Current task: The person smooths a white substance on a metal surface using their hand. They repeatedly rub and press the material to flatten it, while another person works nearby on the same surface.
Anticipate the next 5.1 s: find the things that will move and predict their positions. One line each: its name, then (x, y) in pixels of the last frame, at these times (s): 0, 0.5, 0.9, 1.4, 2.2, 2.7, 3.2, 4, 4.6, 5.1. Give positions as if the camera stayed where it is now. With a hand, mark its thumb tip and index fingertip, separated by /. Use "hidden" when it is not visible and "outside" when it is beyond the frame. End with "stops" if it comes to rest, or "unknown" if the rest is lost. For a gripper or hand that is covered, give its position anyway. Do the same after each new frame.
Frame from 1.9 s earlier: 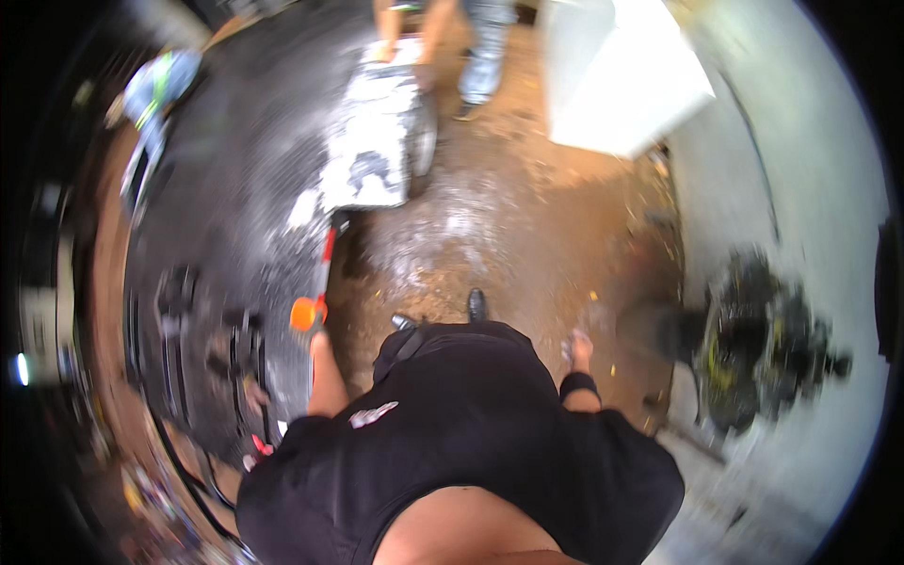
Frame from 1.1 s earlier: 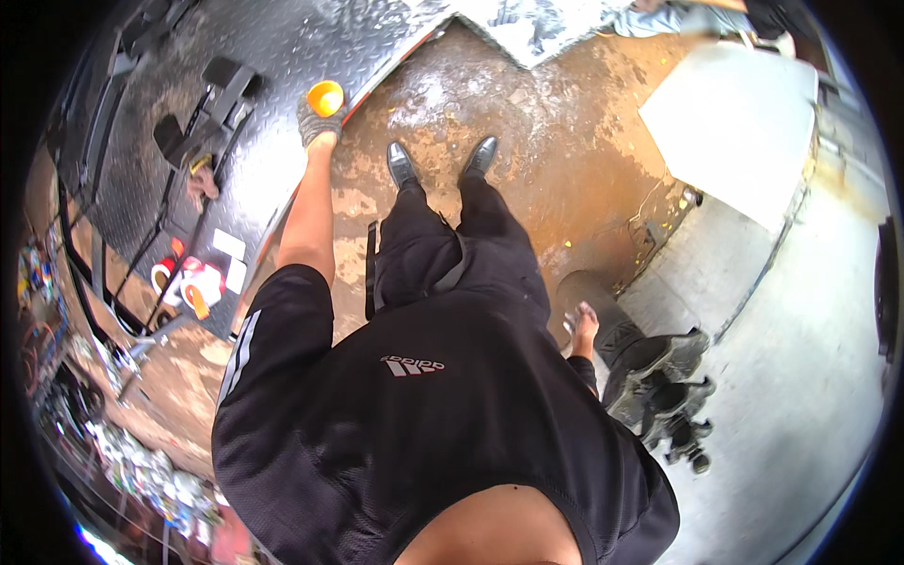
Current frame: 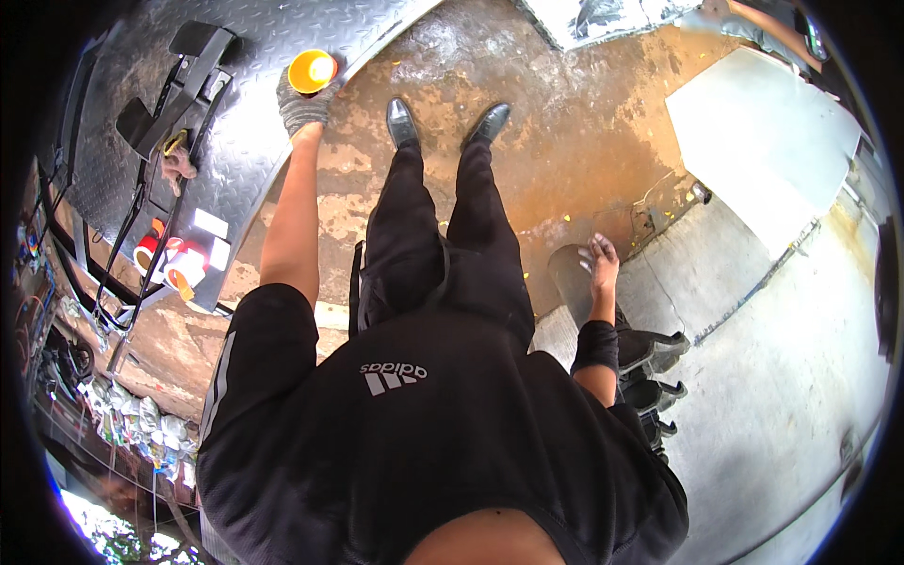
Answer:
left hand: (344, 83)/(297, 63) (332, 184)/(312, 176) (424, 219)/(421, 211) (480, 164)/(480, 163) (535, 313)/(528, 308) (521, 267)/(519, 267) (483, 242)/(486, 244) (436, 242)/(439, 237) (451, 263)/(449, 260) (473, 299)/(469, 296)
right hand: (592, 241)/(594, 233) (620, 211)/(621, 202) (660, 176)/(658, 166) (675, 172)/(675, 160) (642, 111)/(642, 100) (601, 31)/(594, 20) (629, 23)/(623, 13) outside outside (510, 19)/(506, 21)

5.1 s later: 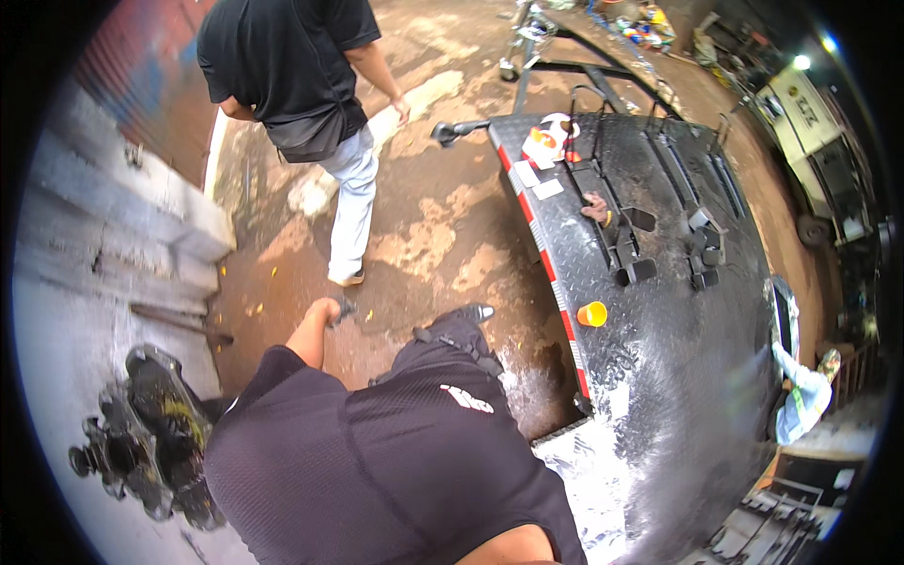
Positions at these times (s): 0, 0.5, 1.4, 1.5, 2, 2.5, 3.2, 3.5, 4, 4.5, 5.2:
gray sandpaper sheet: (619, 400) (619, 400) (619, 400) (619, 400) (616, 393) (603, 397) (599, 451) (560, 506) (564, 539) (603, 504) (599, 473)
left hand: (346, 316)/(342, 312) (400, 280)/(397, 260) (470, 238)/(471, 236) (475, 233)/(475, 227) (371, 377)/(364, 365) (418, 370)/(408, 358) (446, 284)/(447, 271) (438, 326)/(445, 319) (353, 384)/(353, 381) (423, 446)/(424, 439) (459, 488)/(456, 481)
right hand: (557, 422)/(553, 420) (521, 434)/(517, 433) (572, 380)/(572, 383) (576, 379)/(579, 384) (593, 405)/(618, 403) (596, 403)/(607, 402) (580, 437)/(584, 444) (557, 497)/(558, 506) (568, 527)/(588, 528) (583, 487)/(601, 478) (569, 463)/(577, 447)

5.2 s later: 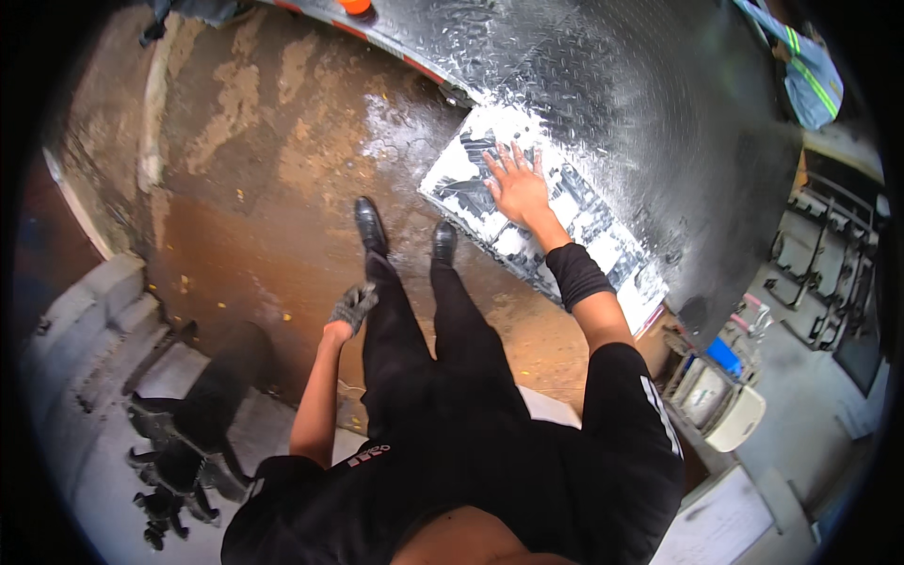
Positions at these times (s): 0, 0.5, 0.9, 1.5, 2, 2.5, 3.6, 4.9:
gray sandpaper sheet: (514, 169) hidden hidden hidden hidden hidden hidden (484, 157)
left hand: (374, 296)/(371, 288) (463, 308)/(462, 309) (485, 290)/(484, 280) (489, 280)/(489, 274) (484, 276)/(484, 267) (489, 274)/(488, 266) (494, 268)/(493, 259) (485, 268)/(484, 259)
right hand: (488, 181)/(486, 153) (437, 182)/(431, 156) (443, 175)/(441, 150) (458, 149)/(457, 122) (472, 150)/(461, 127) (469, 139)/(460, 117) (476, 151)/(471, 120) (480, 180)/(477, 151)

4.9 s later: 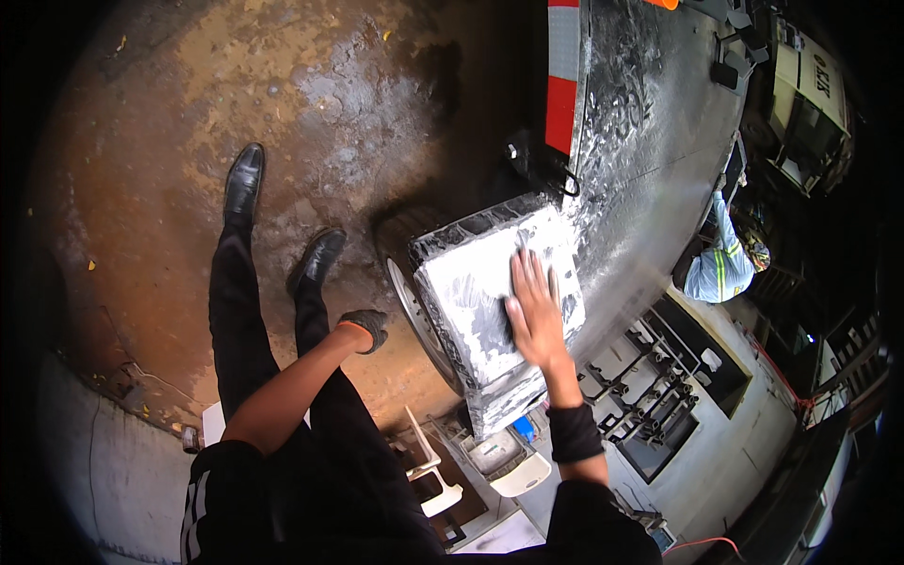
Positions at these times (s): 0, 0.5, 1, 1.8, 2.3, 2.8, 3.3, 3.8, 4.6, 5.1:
gray sandpaper sheet: (528, 277) (537, 293) (538, 257) (536, 260) (534, 262) (554, 310) (550, 306) (544, 294) (537, 265) (533, 246)
left hand: (386, 334)/(380, 314) (372, 328)/(368, 314) (373, 339)/(367, 328) (391, 336)/(384, 323) (383, 335)/(379, 329) (369, 349)/(367, 346) (355, 366)/(357, 363) (353, 368)/(353, 363) (352, 359)/(355, 350) (363, 359)/(366, 350)
right hand: (506, 300)/(516, 256) (513, 295)/(533, 254) (516, 272)/(533, 228) (513, 255)/(529, 210) (515, 281)/(528, 239) (531, 324)/(539, 282) (536, 319)/(541, 274) (528, 309)/(534, 265) unknown

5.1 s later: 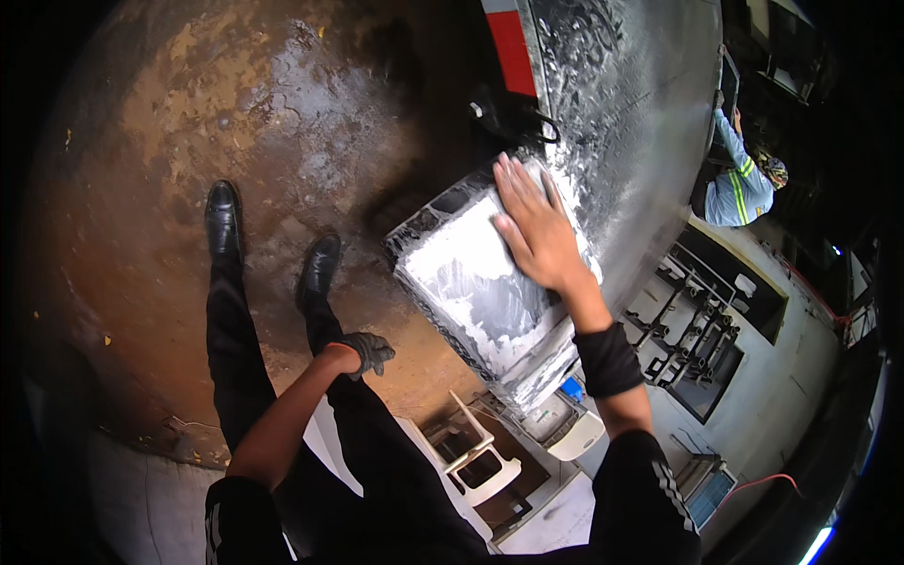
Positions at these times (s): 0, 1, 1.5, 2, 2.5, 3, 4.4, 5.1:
gray sandpaper sheet: (517, 208) (535, 223) (529, 225) (522, 227) (520, 227) (519, 226) (528, 248) (533, 232)
left hand: (383, 362)/(385, 352) (386, 377)/(398, 361) (384, 373)/(392, 362) (399, 370)/(410, 353) (376, 391)/(400, 365) (400, 374)/(396, 367) (377, 356)/(374, 362) (370, 383)/(395, 373)
right hand: (497, 229)/(499, 177) (523, 245)/(521, 197) (483, 200)/(476, 154) (496, 248)/(498, 188) (499, 264)/(509, 183) (496, 268)/(510, 176) (506, 269)/(520, 209) (512, 244)/(529, 198)

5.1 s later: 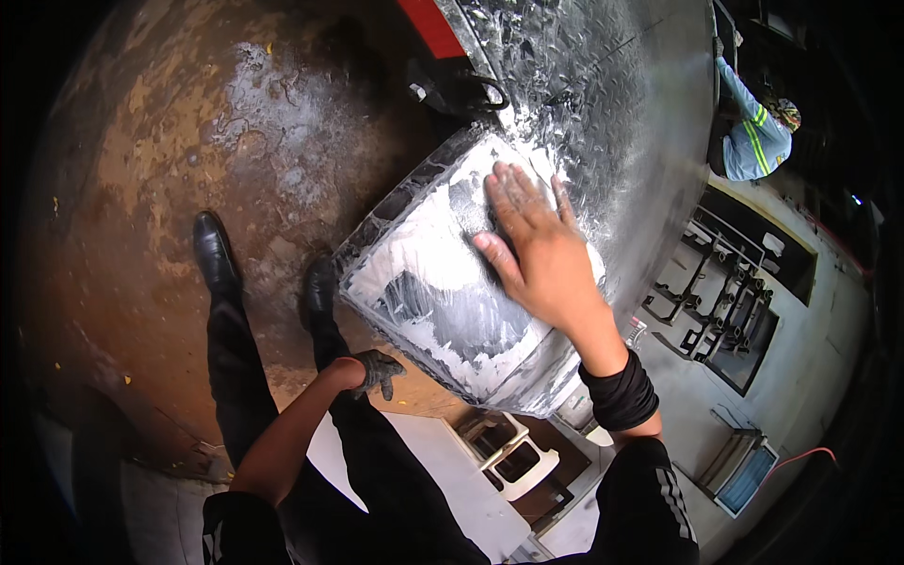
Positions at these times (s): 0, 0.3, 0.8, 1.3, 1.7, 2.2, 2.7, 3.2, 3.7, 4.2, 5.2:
gray sandpaper sheet: (508, 223) (524, 210) (517, 216) (527, 225) (524, 240) (531, 243) (527, 239) (526, 237) (490, 235) (440, 320) (492, 298)
left hand: (373, 396)/(401, 382) (399, 368)/(405, 365) (401, 367)/(402, 367) (396, 379)/(404, 367) (371, 395)/(402, 370) (371, 386)/(397, 375) (373, 384)/(395, 377) (358, 404)/(397, 378) (386, 386)/(402, 372) (378, 379)/(395, 367) (396, 378)/(399, 373)
right hand: (478, 243)/(496, 182) (484, 236)/(512, 169) (481, 227)/(508, 166) (497, 234)/(515, 175) (529, 246)/(543, 192) (569, 302)/(583, 255) (547, 257)/(560, 209) (532, 242)/(547, 192) (462, 268)/(462, 201) (417, 358)/(409, 297) (457, 313)/(456, 254)

